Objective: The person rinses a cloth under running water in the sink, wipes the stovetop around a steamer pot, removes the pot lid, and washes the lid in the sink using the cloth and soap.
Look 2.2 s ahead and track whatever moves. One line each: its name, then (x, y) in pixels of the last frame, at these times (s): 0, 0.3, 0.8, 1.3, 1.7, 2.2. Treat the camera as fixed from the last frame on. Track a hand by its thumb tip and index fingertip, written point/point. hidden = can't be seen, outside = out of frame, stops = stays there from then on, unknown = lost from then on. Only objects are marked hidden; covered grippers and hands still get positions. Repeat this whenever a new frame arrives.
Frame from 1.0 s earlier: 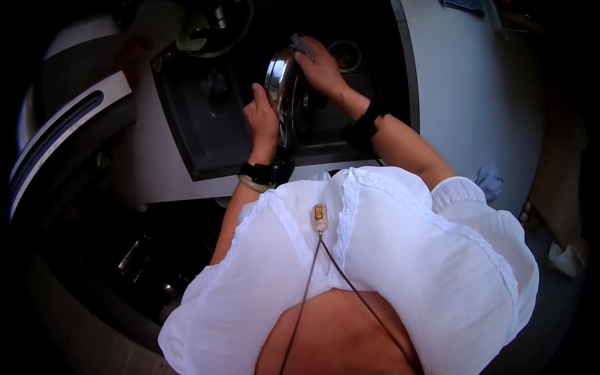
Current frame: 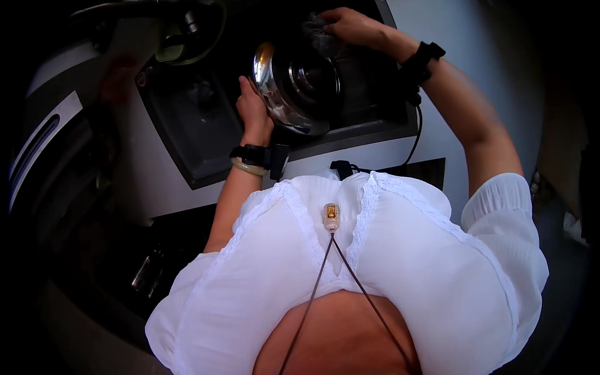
stainless steel pot lid: (295, 87) (304, 95) (300, 87) (289, 81) (288, 72) (284, 67)
grey dishcloth: (321, 35) (273, 55) (266, 54) (322, 40) (272, 37) (331, 35)
right hand: (322, 27)/(318, 18) (283, 72)/(279, 58) (272, 73)/(274, 49) (313, 55)/(314, 53) (261, 62)/(278, 38) (322, 28)/(312, 41)

